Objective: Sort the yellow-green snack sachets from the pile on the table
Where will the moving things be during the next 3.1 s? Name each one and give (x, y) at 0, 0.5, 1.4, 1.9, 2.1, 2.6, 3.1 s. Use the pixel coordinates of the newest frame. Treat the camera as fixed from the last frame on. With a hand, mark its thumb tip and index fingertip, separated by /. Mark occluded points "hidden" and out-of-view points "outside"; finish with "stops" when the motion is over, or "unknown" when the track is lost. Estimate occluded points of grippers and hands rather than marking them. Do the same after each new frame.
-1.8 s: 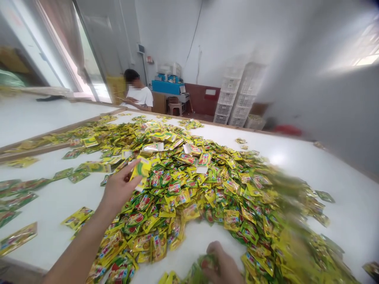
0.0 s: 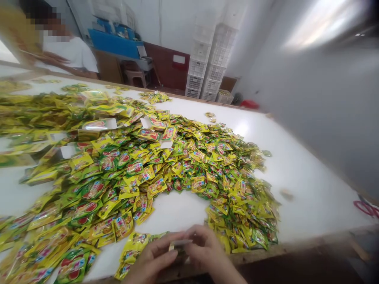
small yellow-green carton: (180, 252) (176, 246) (175, 250) hidden hidden hidden hidden
bunch of yellow-green sachets: hidden hidden hidden (157, 249) (155, 252) (167, 238) (161, 231)
left hand: (176, 248)/(183, 235) (174, 231)/(177, 224) (173, 239)/(178, 233) unknown
right hand: (183, 240)/(182, 242) (181, 231)/(179, 226) (181, 239)/(184, 238) (191, 224)/(188, 223) (163, 249)/(163, 233) (177, 234)/(172, 225) (169, 230)/(165, 232)

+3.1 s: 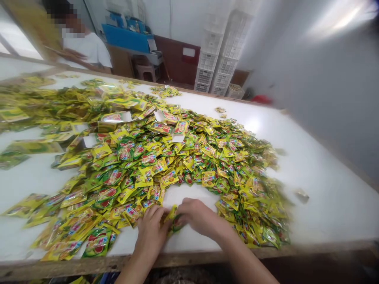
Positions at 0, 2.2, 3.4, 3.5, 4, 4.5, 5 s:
small yellow-green carton: (75, 157) (123, 150) (199, 232) (199, 233) (200, 237) (198, 233) (201, 235)
bunch of yellow-green sachets: (174, 219) (191, 198) (204, 218) (200, 223) hidden hidden hidden
left hand: (169, 217)/(170, 215) (108, 157)/(107, 163) (206, 233)/(209, 223) (205, 233)/(208, 222) (200, 226)/(205, 218) (199, 218)/(200, 215) (199, 233)/(208, 226)
right hand: (181, 219)/(177, 220) (192, 199)/(194, 195) (208, 222)/(204, 218) (206, 223)/(206, 227) (204, 224)/(201, 223) (203, 217)/(202, 216) (218, 203)/(213, 199)

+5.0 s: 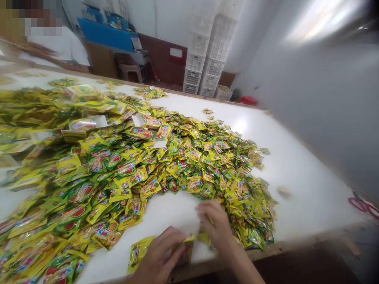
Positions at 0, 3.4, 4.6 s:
small yellow-green carton: hidden (148, 238) (165, 242)
bunch of yellow-green sachets: hidden (183, 206) (168, 230)
left hand: (181, 249)/(191, 240) (164, 242)/(155, 232) (171, 236)/(165, 227)
right hand: (201, 213)/(196, 209) (179, 210)/(180, 204) (174, 232)/(166, 235)

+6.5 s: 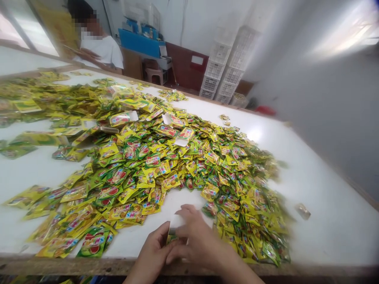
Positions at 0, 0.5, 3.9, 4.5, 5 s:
small yellow-green carton: hidden hidden hidden (147, 227) (164, 238)
bunch of yellow-green sachets: hidden hidden (187, 235) (186, 235) (185, 219)
left hand: (183, 237)/(183, 231) (175, 225)/(179, 219) unknown
right hand: (172, 252)/(176, 242) (181, 226)/(178, 222) (185, 250)/(190, 241) (189, 234)/(192, 231) (184, 220)/(181, 218)

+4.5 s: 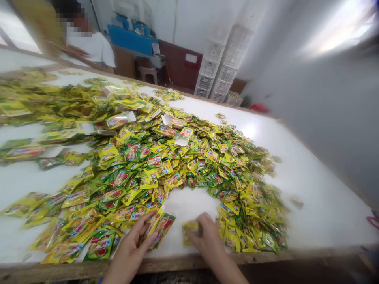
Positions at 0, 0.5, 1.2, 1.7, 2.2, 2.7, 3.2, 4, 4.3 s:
small yellow-green carton: (153, 226) (171, 236) (177, 239) (180, 238) (179, 242) (180, 237) (178, 237) (182, 237) (177, 230)
bunch of yellow-green sachets: (191, 232) (190, 216) (178, 225) hidden hidden hidden hidden hidden hidden
left hand: (157, 229)/(157, 218) (170, 232)/(172, 221) (187, 235)/(186, 227) (184, 232)/(187, 221) (177, 227)/(180, 220) (181, 223)/(181, 221) (179, 220)/(180, 217) (183, 234)/(191, 224) (182, 223)/(180, 204)
right hand: (193, 230)/(196, 227) (189, 218)/(185, 215) (182, 227)/(178, 224) (185, 225)/(182, 223) (191, 229)/(187, 223) (184, 223)/(182, 217) (182, 220)/(183, 218) (201, 152)/(204, 144) (197, 191)/(192, 177)

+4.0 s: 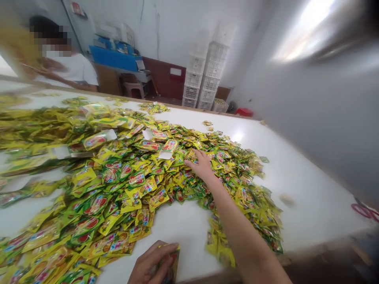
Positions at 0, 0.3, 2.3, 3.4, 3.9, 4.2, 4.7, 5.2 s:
small yellow-green carton: (169, 265) (164, 257) hidden hidden hidden hidden hidden hidden
small yellow-green carton: (169, 148) (169, 148) (169, 148) (169, 148) (169, 148) (164, 143) (171, 239) (186, 263)
bunch of yellow-green sachets: hidden hidden hidden (180, 225) (180, 220) (182, 220) (192, 210) (185, 233)
left hand: (170, 261)/(179, 247) (169, 247)/(167, 225) unknown
right hand: (186, 165)/(189, 156) (186, 207)/(178, 193) (196, 216)/(195, 199) (193, 235)/(182, 232) (183, 223)/(180, 228) (186, 220)/(186, 223) (195, 214)/(194, 209) (196, 242)/(192, 249)

